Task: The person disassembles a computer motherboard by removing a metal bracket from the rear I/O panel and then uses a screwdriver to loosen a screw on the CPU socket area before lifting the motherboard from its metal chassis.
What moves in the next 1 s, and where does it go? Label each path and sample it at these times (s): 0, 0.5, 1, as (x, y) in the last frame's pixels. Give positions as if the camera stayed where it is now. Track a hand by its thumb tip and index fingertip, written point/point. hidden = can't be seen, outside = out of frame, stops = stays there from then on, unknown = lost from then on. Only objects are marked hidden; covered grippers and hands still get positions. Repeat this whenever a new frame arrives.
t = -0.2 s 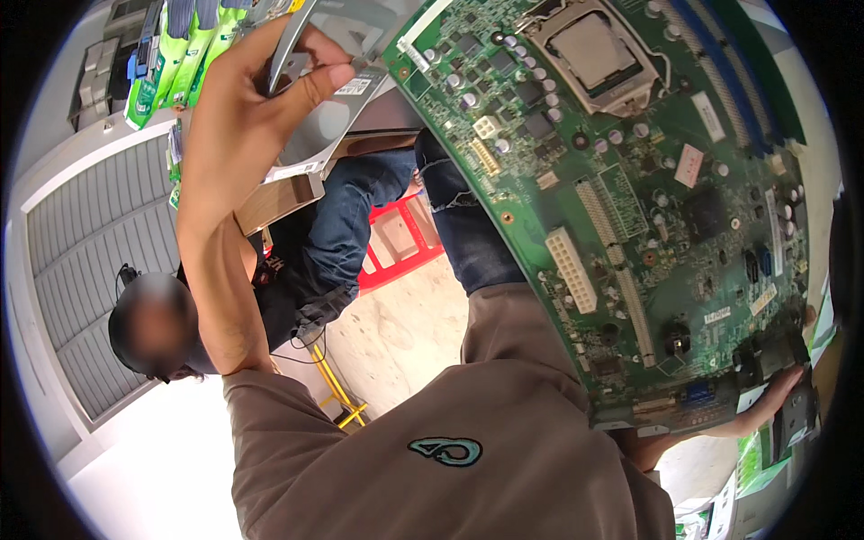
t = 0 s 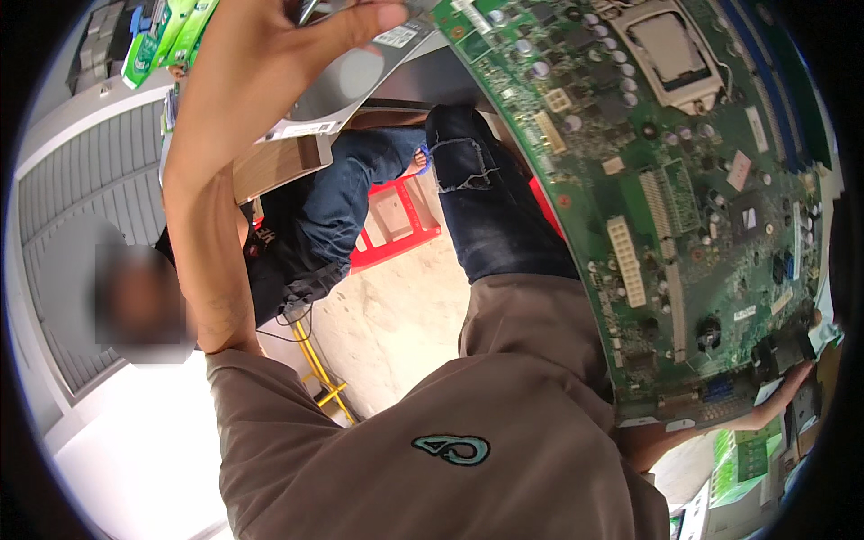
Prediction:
green computer motherboard: (682, 209) (703, 199) (709, 189)
gray metal bracket: (354, 5) outside outside
left hand: (386, 23)/(376, 6) (423, 11)/(400, 3) outside
right hand: (779, 385)/(813, 367) (791, 386)/(826, 354) (790, 378)/(824, 353)

